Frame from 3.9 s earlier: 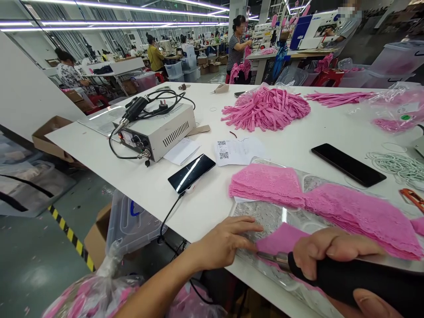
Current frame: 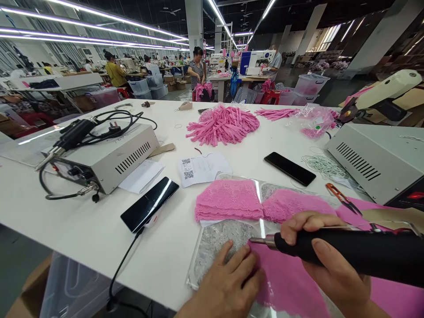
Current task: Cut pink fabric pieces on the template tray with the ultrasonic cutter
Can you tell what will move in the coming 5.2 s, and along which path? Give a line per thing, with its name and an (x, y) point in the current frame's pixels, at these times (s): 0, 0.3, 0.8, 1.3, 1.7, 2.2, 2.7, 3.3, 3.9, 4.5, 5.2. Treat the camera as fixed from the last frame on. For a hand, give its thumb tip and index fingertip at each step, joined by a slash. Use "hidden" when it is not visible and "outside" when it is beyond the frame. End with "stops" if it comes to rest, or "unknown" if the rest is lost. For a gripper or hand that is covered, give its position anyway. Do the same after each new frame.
black handheld ultrasonic cutter: (348, 252) (336, 258) (332, 260) (323, 270) (318, 272) outside outside outside outside outside outside
left hand: (260, 283)/(264, 272) (258, 309)/(262, 296) outside/(242, 289) outside/(235, 294) outside/(230, 294) (253, 287)/(261, 277) (298, 280)/(301, 266) (300, 283)/(311, 267) (304, 288)/(310, 273) outside/(325, 309) outside/(326, 313)
right hand: (312, 233)/(311, 231) (322, 243)/(315, 236) (311, 245)/(306, 242) (311, 257)/(305, 252) (303, 257)/(300, 253) (420, 250)/(421, 242) outside outside outside outside outside

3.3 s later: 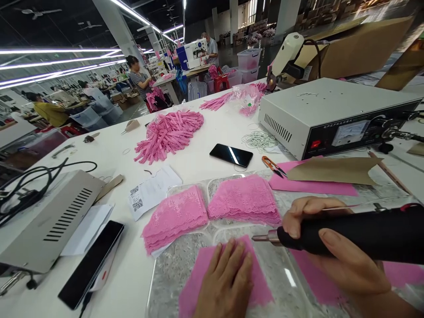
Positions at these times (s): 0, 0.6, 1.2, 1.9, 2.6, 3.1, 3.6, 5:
black handheld ultrasonic cutter: (351, 235) (337, 235) (344, 246) (350, 247) (324, 251) (309, 253) (280, 247) (379, 220)
left hand: (245, 277)/(252, 256) (248, 281)/(252, 262) outside/(266, 292) outside/(267, 295) outside/(272, 306) (216, 292)/(221, 271) (205, 288)/(212, 267) (216, 292)/(225, 275)
right hand: (322, 225)/(313, 215) (297, 225)/(295, 221) (325, 246)/(311, 236) (315, 241)/(307, 236) unknown

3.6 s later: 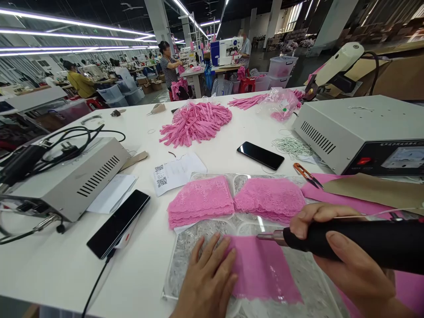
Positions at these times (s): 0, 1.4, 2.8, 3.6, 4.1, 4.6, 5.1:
black handheld ultrasonic cutter: (354, 241) outside outside outside outside outside outside
left hand: (229, 270)/(237, 252) (244, 275)/(253, 263) outside/(363, 308) outside/(358, 315) outside outside outside/(361, 309)
right hand: (325, 225)/(321, 223) outside outside outside outside outside outside

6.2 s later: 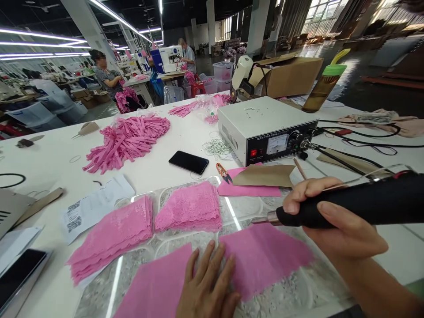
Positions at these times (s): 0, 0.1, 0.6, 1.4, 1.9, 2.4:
black handheld ultrasonic cutter: (346, 206) (349, 208) (339, 208) (366, 203) (375, 208) (383, 213)
left hand: (233, 284)/(233, 258) (231, 283)/(233, 259) (232, 283)/(233, 259) (227, 282)/(229, 258) (248, 280)/(252, 264) (272, 256)/(275, 238)
right hand: (318, 204)/(313, 198) (322, 204)/(317, 199) (310, 205)/(305, 201) (337, 199)/(331, 194) (348, 202)/(343, 196) (354, 204)/(350, 200)

